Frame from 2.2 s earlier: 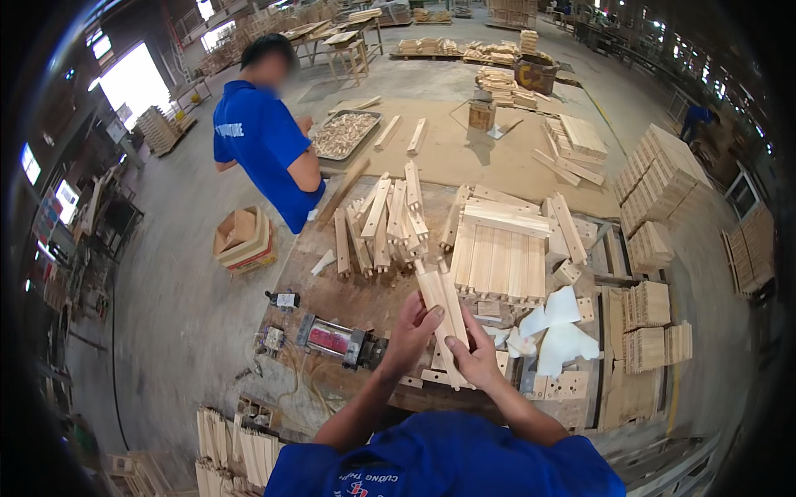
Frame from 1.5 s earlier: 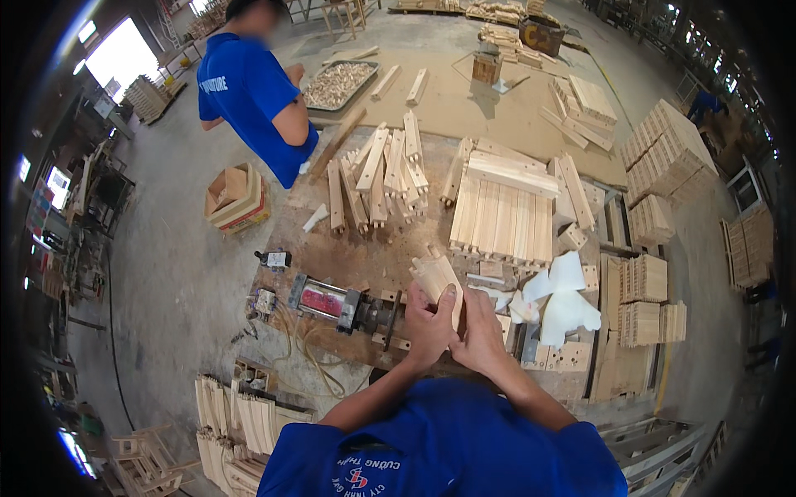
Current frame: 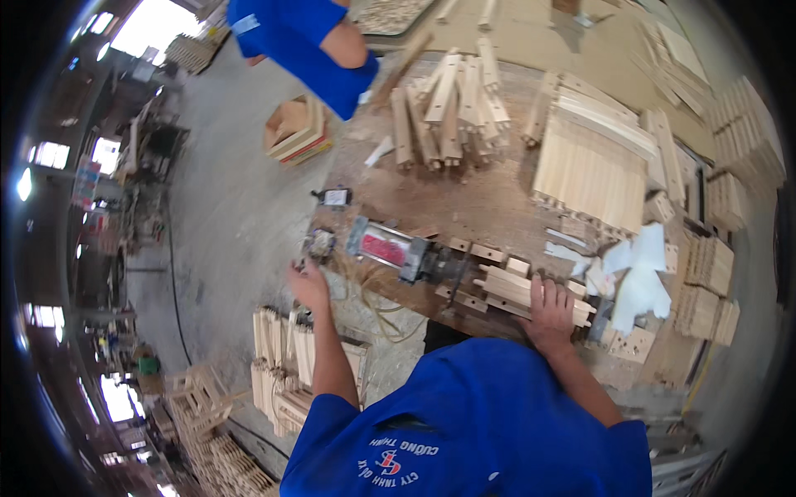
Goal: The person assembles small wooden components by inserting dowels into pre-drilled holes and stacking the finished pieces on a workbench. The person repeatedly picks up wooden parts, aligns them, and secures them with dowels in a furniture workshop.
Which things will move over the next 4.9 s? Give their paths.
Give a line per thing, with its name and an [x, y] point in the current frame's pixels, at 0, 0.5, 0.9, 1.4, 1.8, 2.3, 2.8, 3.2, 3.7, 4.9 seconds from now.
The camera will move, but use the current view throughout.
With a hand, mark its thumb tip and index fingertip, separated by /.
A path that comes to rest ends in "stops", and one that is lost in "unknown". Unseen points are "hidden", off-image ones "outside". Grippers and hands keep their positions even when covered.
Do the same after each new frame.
pair of doweled wooden rails: [532, 296] [534, 296] [540, 297] [539, 297] [540, 298] [539, 298] [539, 292] [599, 240] [641, 213] [603, 139]
left hand: [308, 254]/[294, 256] [311, 247]/[306, 254] [314, 246]/[309, 253] [305, 248]/[304, 255] [313, 246]/[308, 254] [303, 241]/[309, 250] [306, 242]/[306, 251] [305, 242]/[305, 249] [305, 241]/[304, 250] [306, 246]/[298, 250]
right hand: [518, 319]/[538, 277] [522, 319]/[538, 275] [528, 319]/[544, 274] [526, 319]/[543, 274] [525, 318]/[542, 275] [520, 319]/[540, 277] [534, 310]/[545, 287] [605, 249]/[584, 233] [665, 212]/[639, 194] [603, 157]/[602, 133]

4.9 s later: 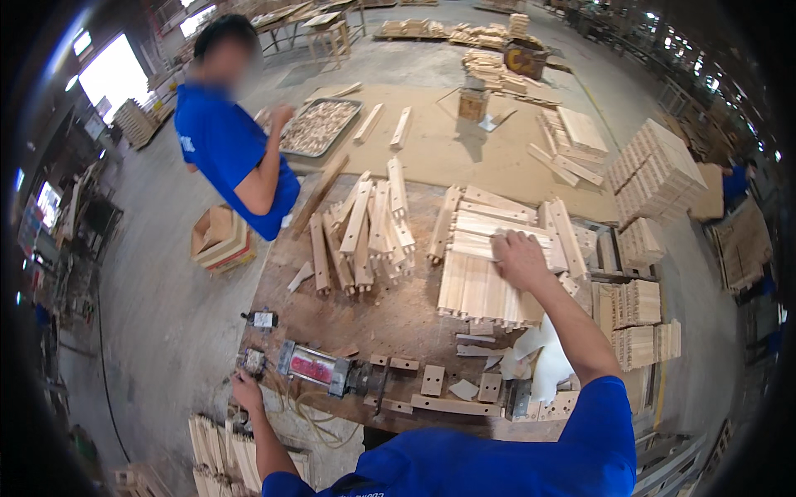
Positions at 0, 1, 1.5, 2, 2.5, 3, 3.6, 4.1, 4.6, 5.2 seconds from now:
pair of doweled wooden rails: hidden [370, 218] [412, 277] [413, 316] [409, 326] [409, 337] [405, 348] [411, 338] [405, 348] [415, 347]
left hand: [240, 364]/[233, 367] [385, 237]/[352, 214] [420, 326]/[384, 290] [405, 340]/[414, 331] [391, 337]/[401, 329] [408, 336]/[413, 325] [402, 334]/[420, 328] [409, 339]/[414, 322] [409, 352]/[413, 334] [430, 357]/[426, 341]
right hand: [502, 263]/[499, 242] [506, 367]/[509, 355] [420, 309]/[418, 299] [424, 328]/[425, 312] [427, 331]/[424, 312] [421, 349]/[429, 323] [431, 361]/[420, 354] [427, 364]/[424, 336] [431, 376]/[425, 348] [435, 384]/[438, 345]

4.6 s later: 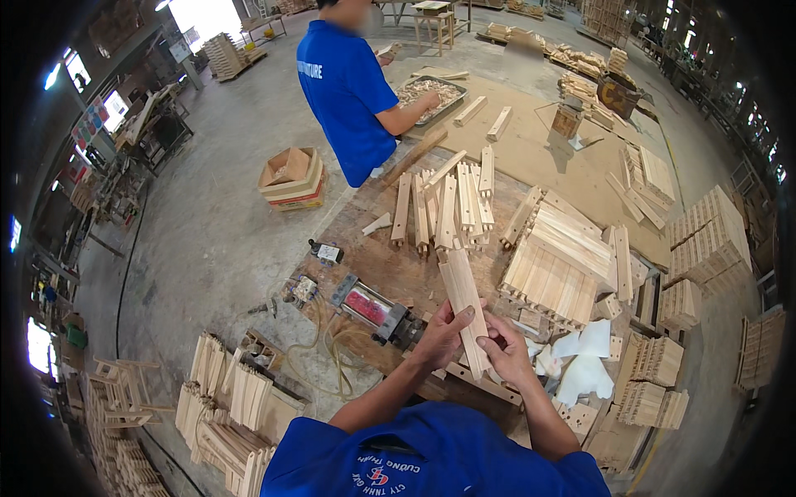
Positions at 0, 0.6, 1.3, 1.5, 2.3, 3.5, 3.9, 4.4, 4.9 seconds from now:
pair of doweled wooden rails: [465, 308] [474, 311] [483, 362] [489, 370] [493, 376] [491, 374] [493, 366] [578, 288] [582, 277]
left hand: [470, 310]/[476, 297] [483, 324]/[483, 310] [303, 294]/[300, 288] [285, 289]/[274, 288] [293, 288]/[286, 298] [288, 285]/[290, 295] [288, 285]/[290, 298] [289, 283]/[286, 294] [291, 285]/[285, 292]
right hand: [480, 342]/[482, 313] [481, 350]/[497, 313] [488, 378]/[488, 350] [493, 385]/[494, 357] [477, 390]/[495, 354] [476, 388]/[495, 354] [496, 380]/[505, 363] [596, 288]/[580, 277] [578, 286]/[582, 276]

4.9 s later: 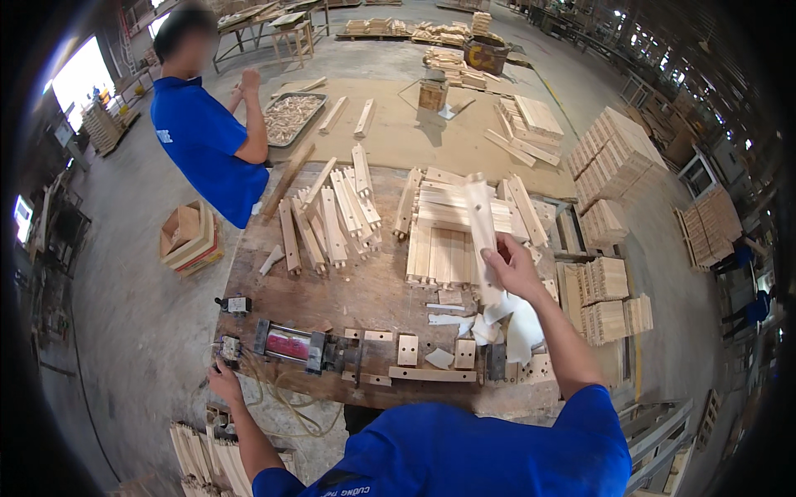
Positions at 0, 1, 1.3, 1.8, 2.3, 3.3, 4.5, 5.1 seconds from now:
pair of doweled wooden rails: [485, 241] [460, 234] stops
pair of doweled wooden rails: hidden hidden [326, 220] [341, 202] [345, 220] [393, 294] [421, 341] [428, 358]
left hand: [216, 349]/[214, 358] [278, 269]/[268, 263] [346, 243]/[320, 228] [359, 216]/[334, 213] [350, 238]/[351, 231] [402, 328]/[398, 309] [408, 380]/[401, 363] [228, 363]/[222, 359]
right hand: [484, 252]/[485, 240] [470, 255]/[467, 231] [456, 289]/[455, 266] [469, 319]/[470, 303] [444, 323]/[442, 312] [408, 317]/[407, 297] [437, 358]/[434, 328] [434, 373]/[426, 346]

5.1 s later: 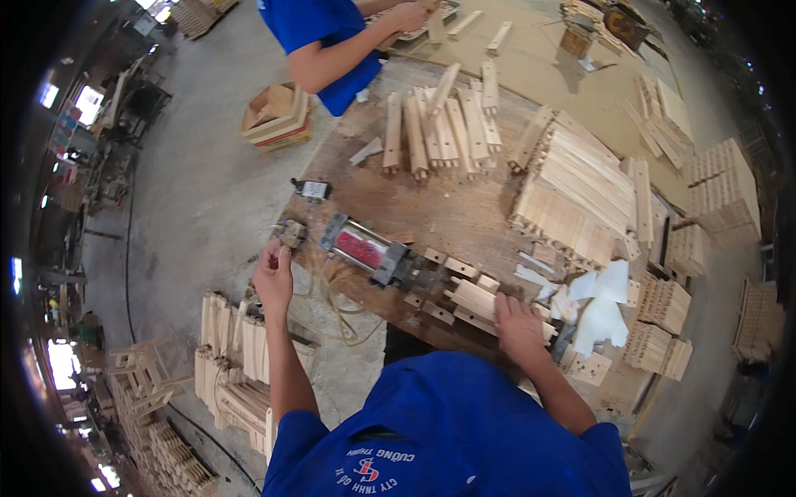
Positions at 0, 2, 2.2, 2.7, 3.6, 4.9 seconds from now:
pair of doweled wooden rails: [500, 311] [498, 316] [500, 316] [503, 317] [572, 244] [574, 221]
left hand: [286, 250]/[281, 243] [284, 228]/[273, 237] [283, 227]/[271, 235] [272, 228]/[280, 238] [276, 234]/[285, 243] [268, 241]/[272, 241]
right hand: [498, 328]/[503, 297] [491, 331]/[509, 295] [489, 336]/[509, 297] [494, 336]/[510, 301] [587, 241]/[566, 236] [579, 240]/[587, 221]

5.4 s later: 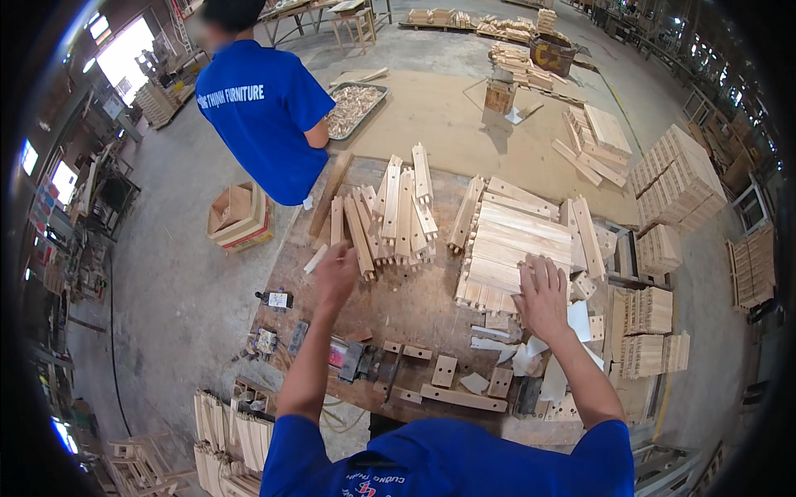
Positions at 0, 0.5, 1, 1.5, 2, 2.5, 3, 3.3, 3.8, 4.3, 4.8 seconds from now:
pair of doweled wooden rails: hidden [386, 203] [387, 214] [386, 223] [412, 300] [419, 316] [419, 334] [408, 332] [421, 351] [418, 350] [466, 376]
left hand: [349, 251]/[340, 242] [403, 233]/[371, 212] [404, 246]/[368, 232] [405, 256]/[377, 247] [428, 349]/[418, 330] [417, 349]/[413, 322] [418, 333]/[417, 310] [411, 342]/[410, 325] [418, 349]/[415, 328] [431, 353]/[423, 338] [431, 408]/[433, 394]
right hand: [517, 298]/[524, 266] [522, 330]/[535, 301] [465, 352]/[466, 329] [467, 354]/[466, 339] [418, 310]/[416, 302] [418, 342]/[418, 321] [428, 342]/[426, 320] [422, 343]/[418, 323] [430, 352]/[430, 327] [433, 377]/[440, 341] [483, 390]/[479, 364]

